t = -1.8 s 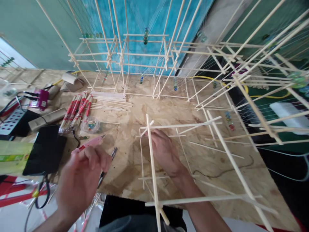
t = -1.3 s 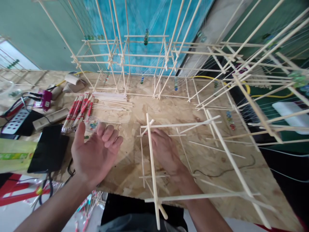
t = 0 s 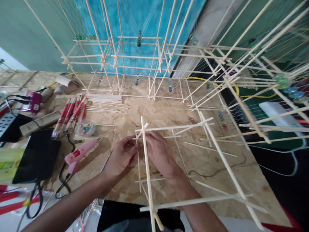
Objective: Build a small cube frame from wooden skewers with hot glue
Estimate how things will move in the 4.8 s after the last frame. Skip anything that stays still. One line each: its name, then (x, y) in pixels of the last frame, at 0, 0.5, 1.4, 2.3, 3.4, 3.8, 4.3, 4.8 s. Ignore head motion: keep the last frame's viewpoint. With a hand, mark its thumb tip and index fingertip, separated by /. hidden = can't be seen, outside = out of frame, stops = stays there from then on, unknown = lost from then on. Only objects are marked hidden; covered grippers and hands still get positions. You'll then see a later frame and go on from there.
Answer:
left hand: (142, 143)/(139, 138) (140, 142)/(139, 141) (141, 140)/(138, 145) (124, 173)/(122, 180) (125, 155)/(126, 152) (117, 148)/(118, 152) (110, 149)/(105, 159) (108, 144)/(105, 151)

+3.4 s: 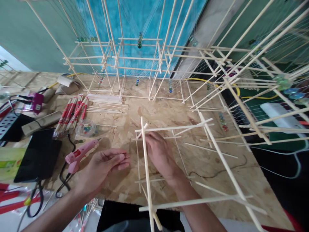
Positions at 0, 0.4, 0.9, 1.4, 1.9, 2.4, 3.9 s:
left hand: (125, 155)/(126, 152) (117, 148)/(118, 152) (110, 149)/(105, 159) (108, 144)/(105, 151) (112, 160)/(114, 163) (105, 170)/(117, 160) (123, 198)/(123, 162)

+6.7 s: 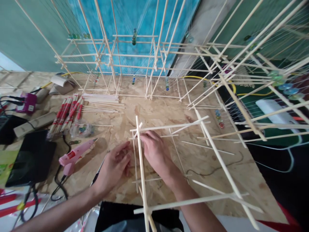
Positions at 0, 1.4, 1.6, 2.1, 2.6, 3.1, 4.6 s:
left hand: (134, 151)/(132, 143) (133, 144)/(135, 139) (134, 144)/(135, 139) (134, 143)/(135, 137) (135, 144)/(136, 139) (135, 146)/(136, 144) (130, 141)/(133, 143)

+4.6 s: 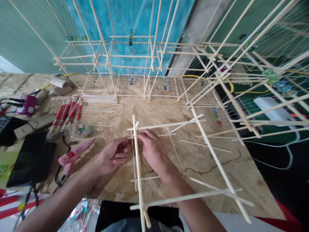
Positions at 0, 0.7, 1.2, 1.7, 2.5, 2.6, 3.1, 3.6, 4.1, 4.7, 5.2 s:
left hand: (129, 140)/(131, 143) (131, 141)/(129, 144) (132, 163)/(130, 142) (139, 163)/(137, 140) (137, 160)/(135, 139) (135, 162)/(135, 140) (137, 162)/(136, 140) (136, 162)/(135, 140) (137, 163)/(136, 141) (138, 163)/(137, 143) (135, 159)/(134, 141)

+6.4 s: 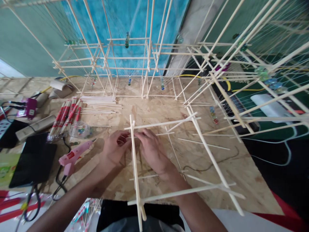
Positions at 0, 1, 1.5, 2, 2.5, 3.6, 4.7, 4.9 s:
left hand: (132, 140)/(130, 136) (136, 138)/(132, 139) (137, 138)/(132, 139) (132, 142)/(130, 137) (131, 140)/(131, 138) (134, 141)/(134, 139) stops

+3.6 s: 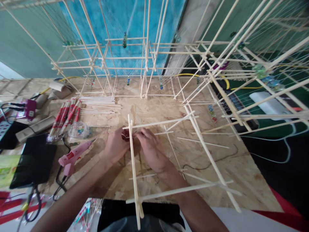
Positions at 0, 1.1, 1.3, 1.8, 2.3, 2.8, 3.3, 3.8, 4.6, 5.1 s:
left hand: (134, 141)/(133, 138) (132, 141)/(135, 139) (131, 141)/(135, 139) (130, 148)/(125, 137) (134, 160)/(132, 138) (135, 154)/(131, 139) (131, 148)/(130, 139) (134, 138)/(131, 137) (133, 136)/(130, 137) (133, 132)/(132, 132)

